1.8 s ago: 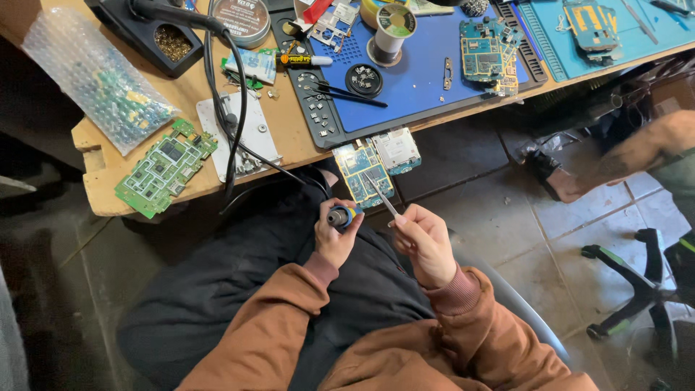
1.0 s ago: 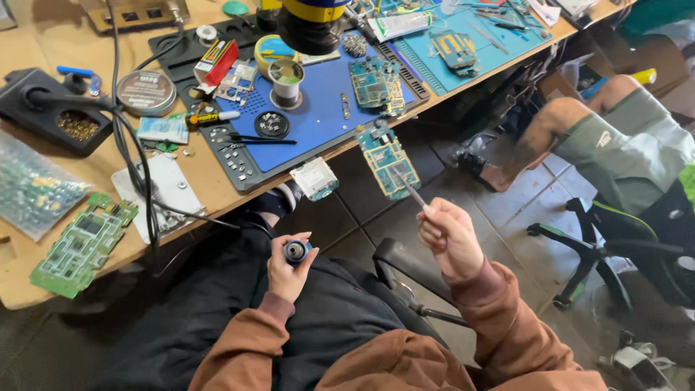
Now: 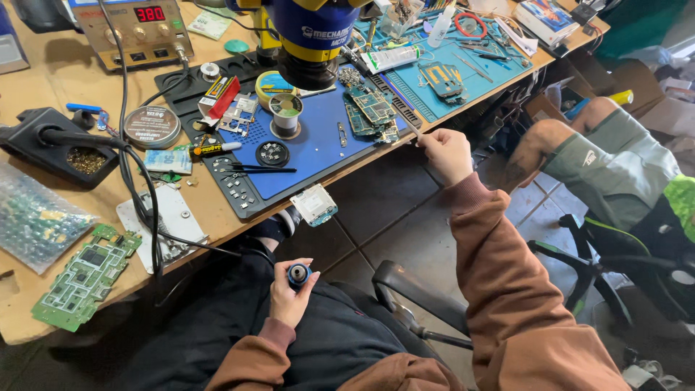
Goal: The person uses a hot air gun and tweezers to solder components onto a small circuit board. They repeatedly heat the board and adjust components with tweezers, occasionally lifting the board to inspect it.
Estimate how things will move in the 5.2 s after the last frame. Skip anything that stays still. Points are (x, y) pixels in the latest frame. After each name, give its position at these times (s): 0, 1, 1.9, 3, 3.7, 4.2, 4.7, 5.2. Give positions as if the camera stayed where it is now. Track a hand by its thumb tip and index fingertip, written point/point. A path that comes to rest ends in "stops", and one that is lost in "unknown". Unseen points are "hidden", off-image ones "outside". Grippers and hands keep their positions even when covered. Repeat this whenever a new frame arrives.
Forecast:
hot air gun handpiece: (298, 275) (298, 277) (298, 276) (294, 275) (282, 274) stops
silver metal tweezers: (413, 128) (454, 52) hidden (399, 201) (329, 187) (348, 203) (352, 211) (346, 213)
blue circuit board with gold frames: (442, 79) (438, 78) (463, 76) (370, 253) (301, 241) (290, 235) (290, 231) (288, 226)
left hand: (316, 274)/(303, 264) (316, 275)/(303, 265) (316, 276)/(302, 265) (312, 273)/(296, 266) (300, 267)/(285, 264) stops
right hand: (420, 140)/(427, 155) (433, 91)/(457, 72) (483, 73)/(484, 81) (363, 269)/(385, 235) (308, 244)/(322, 221) (306, 256)/(333, 229) (308, 250)/(335, 233) (307, 243)/(328, 232)

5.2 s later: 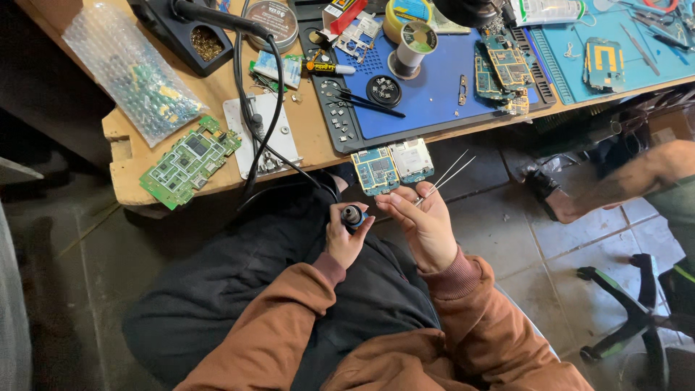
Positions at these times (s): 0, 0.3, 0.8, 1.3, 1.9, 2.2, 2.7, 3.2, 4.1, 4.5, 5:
hot air gun handpiece: (352, 217) (356, 215) (367, 211) stops
silver metal tweezers: (446, 178) (450, 176) (492, 177) (472, 173) (467, 175) (463, 172) (462, 170) (459, 172) (470, 179) (465, 172) (466, 172)
right hand: (394, 196)/(419, 191) (399, 198)/(424, 194) (454, 188)/(471, 200) (438, 187)/(455, 197) (437, 190)/(453, 198) (436, 186)/(451, 195) (447, 180)/(442, 190) (438, 182)/(437, 194) (440, 191)/(436, 187) (437, 187)/(438, 194) (446, 181)/(439, 189)

